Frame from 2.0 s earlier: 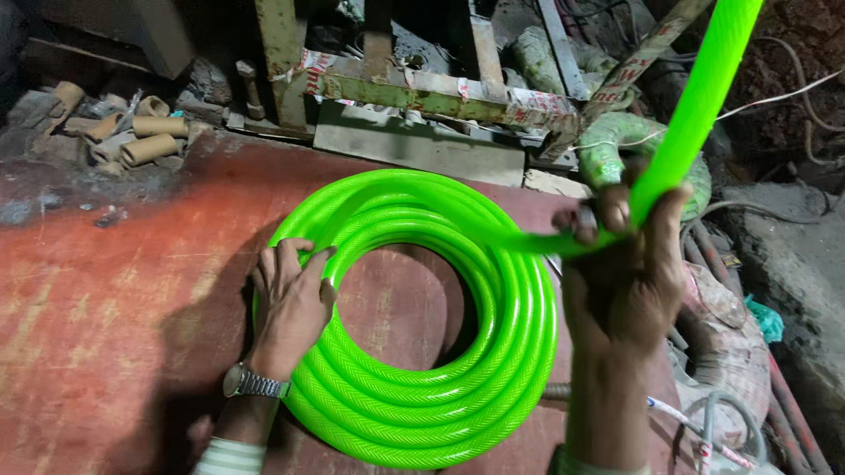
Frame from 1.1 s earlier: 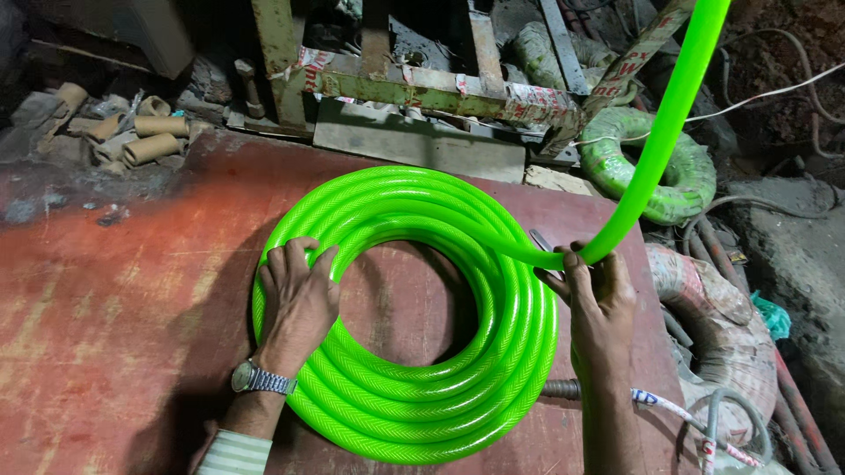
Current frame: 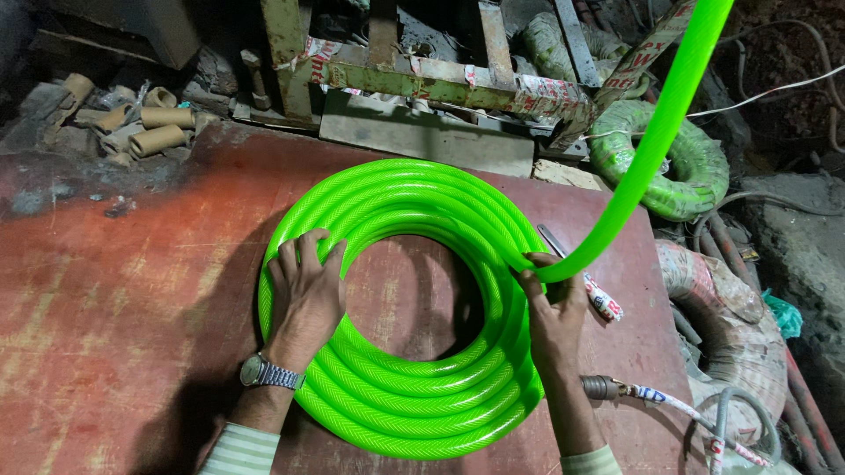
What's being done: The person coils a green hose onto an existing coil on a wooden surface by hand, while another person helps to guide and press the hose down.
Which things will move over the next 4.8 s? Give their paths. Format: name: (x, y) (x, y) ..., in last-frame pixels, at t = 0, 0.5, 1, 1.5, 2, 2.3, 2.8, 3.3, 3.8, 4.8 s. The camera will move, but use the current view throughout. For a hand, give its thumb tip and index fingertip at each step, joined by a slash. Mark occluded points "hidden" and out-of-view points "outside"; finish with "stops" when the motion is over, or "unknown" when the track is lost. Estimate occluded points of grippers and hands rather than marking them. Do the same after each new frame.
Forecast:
left hand: (331, 278)/(341, 248) (330, 286)/(341, 246) (320, 263)/(327, 231) (337, 273)/(344, 251) (328, 281)/(341, 253) (363, 271)/(361, 238) (398, 263)/(390, 221) (358, 249)/(355, 231) (378, 272)/(373, 266) (348, 250)/(345, 207)
right hand: (526, 270)/(540, 258) (509, 276)/(516, 266) (499, 287)/(498, 267) (494, 302)/(499, 276) (500, 311)/(490, 279) (503, 306)/(488, 282) (503, 306)/(483, 285) (442, 339)/(428, 294) (472, 356)/(440, 314) (440, 390)/(411, 346)

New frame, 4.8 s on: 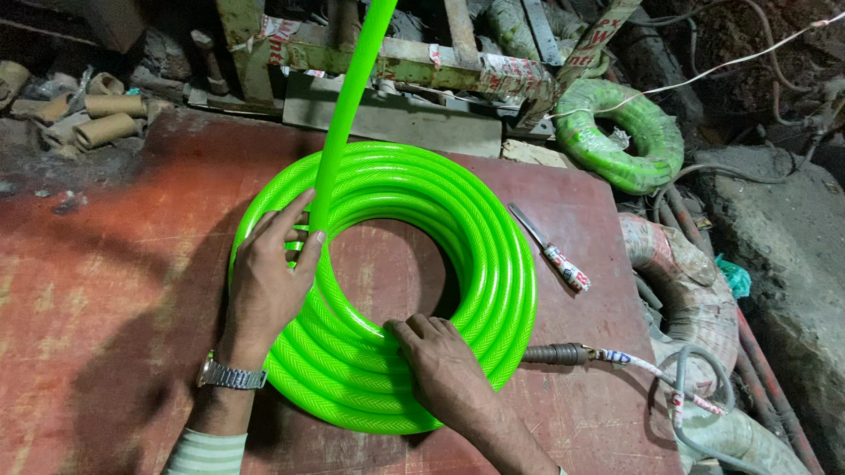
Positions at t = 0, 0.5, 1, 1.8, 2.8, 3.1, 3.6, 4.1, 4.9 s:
left hand: (318, 235)/(312, 191) (316, 250)/(313, 209) (323, 256)/(313, 216) (318, 268)/(309, 221) (319, 274)/(328, 234) (321, 275)/(335, 239) (320, 273)/(326, 240) (317, 271)/(328, 238) (323, 279)/(327, 235)
right hand: (418, 368)/(388, 328) (422, 369)/(389, 330) (403, 363)/(386, 341) (415, 285)/(400, 263) (604, 95)/(563, 80) (591, 162)/(583, 159) (522, 192)/(537, 183) (499, 217)/(513, 211) (478, 249)/(490, 234)

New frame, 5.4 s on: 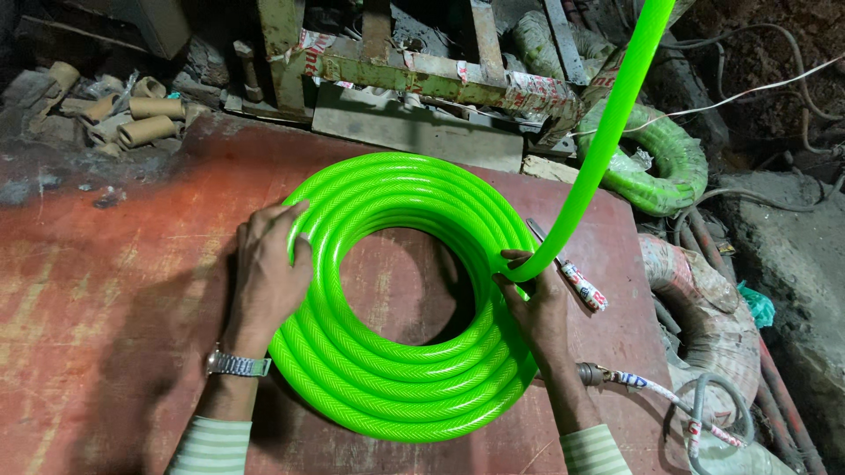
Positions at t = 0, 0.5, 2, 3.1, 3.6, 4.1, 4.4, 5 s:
bright green coiled hose: (407, 191) (406, 191) (424, 192) (443, 199) (437, 196) (428, 196) (427, 197) (417, 195)
left hand: (306, 239)/(311, 204) (341, 263)/(356, 236) (345, 286)/(347, 245) (379, 237)/(373, 207) (337, 279)/(338, 247) (319, 270)/(313, 241) (325, 262)/(303, 226) (334, 266)/(309, 234)
right hand: (495, 275)/(512, 264) (493, 278)/(507, 274) (491, 288)/(498, 277) (506, 295)/(495, 264) (530, 298)/(531, 274) (502, 293)/(513, 271) (501, 294)/(508, 274) (500, 297)/(508, 278)

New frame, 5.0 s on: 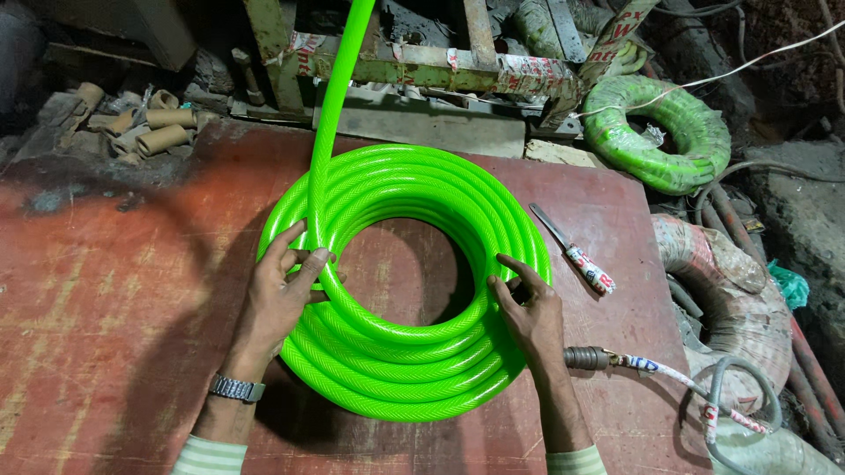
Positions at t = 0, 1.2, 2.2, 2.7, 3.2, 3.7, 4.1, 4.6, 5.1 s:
left hand: (324, 253)/(303, 225) (332, 264)/(314, 241) (335, 266)/(315, 225) (330, 265)/(331, 232) (329, 264)/(331, 232) (329, 262)/(330, 231) (331, 263)/(331, 231) (331, 263)/(331, 231) (333, 262)/(336, 226)
right hand: (493, 279)/(502, 260) (446, 189)/(456, 168) (497, 70)/(498, 73) (605, 123)/(603, 121) (578, 172)/(584, 169) (552, 205)/(558, 202) (540, 221)/(547, 213) (540, 224)/(546, 217) (527, 240)/(533, 232)

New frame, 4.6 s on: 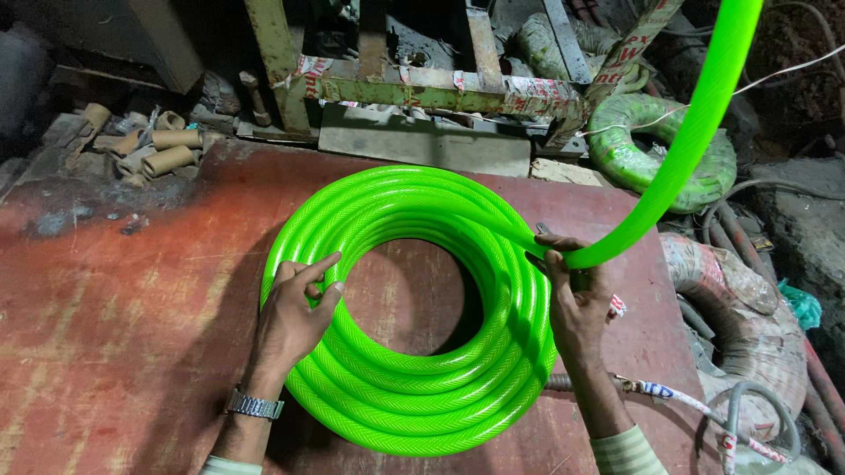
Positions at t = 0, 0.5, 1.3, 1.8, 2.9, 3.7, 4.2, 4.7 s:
left hand: (336, 288)/(336, 256) (339, 288)/(342, 251) (338, 287)/(341, 254) (337, 286)/(342, 254) (381, 261)/(392, 223) (355, 293)/(358, 253) (342, 308)/(348, 277) (330, 311)/(336, 284)
right hand: (551, 250)/(557, 243) (537, 265)/(542, 258) (510, 296)/(516, 287) (516, 316)/(510, 290) (497, 324)/(508, 291) (555, 310)/(548, 289) (514, 321)/(533, 295) (505, 325)/(525, 297)

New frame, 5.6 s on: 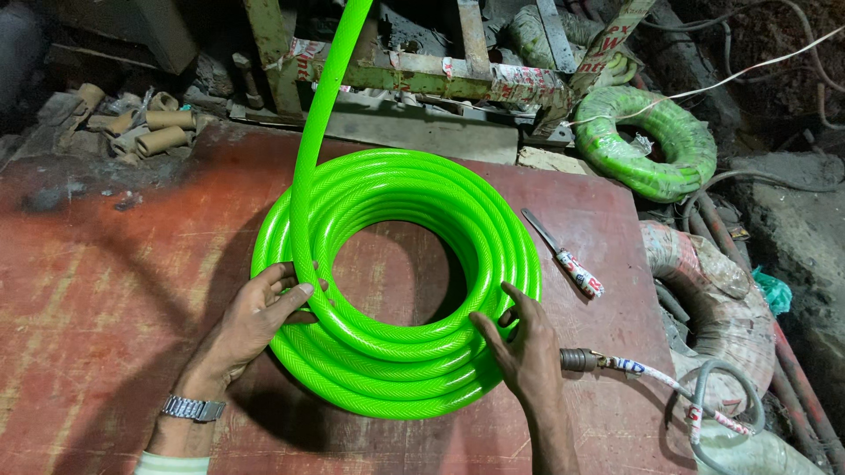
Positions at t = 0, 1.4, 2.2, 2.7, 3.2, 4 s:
left hand: (309, 288)/(316, 275) (310, 277)/(294, 235) (312, 256)/(299, 235) (312, 255)/(296, 239) (310, 248)/(308, 220) (311, 249)/(315, 226)
right hand: (476, 319)/(502, 285) (385, 360)/(370, 336) (412, 59)/(427, 34) outside (528, 35)/(535, 33) (599, 126)/(610, 119)

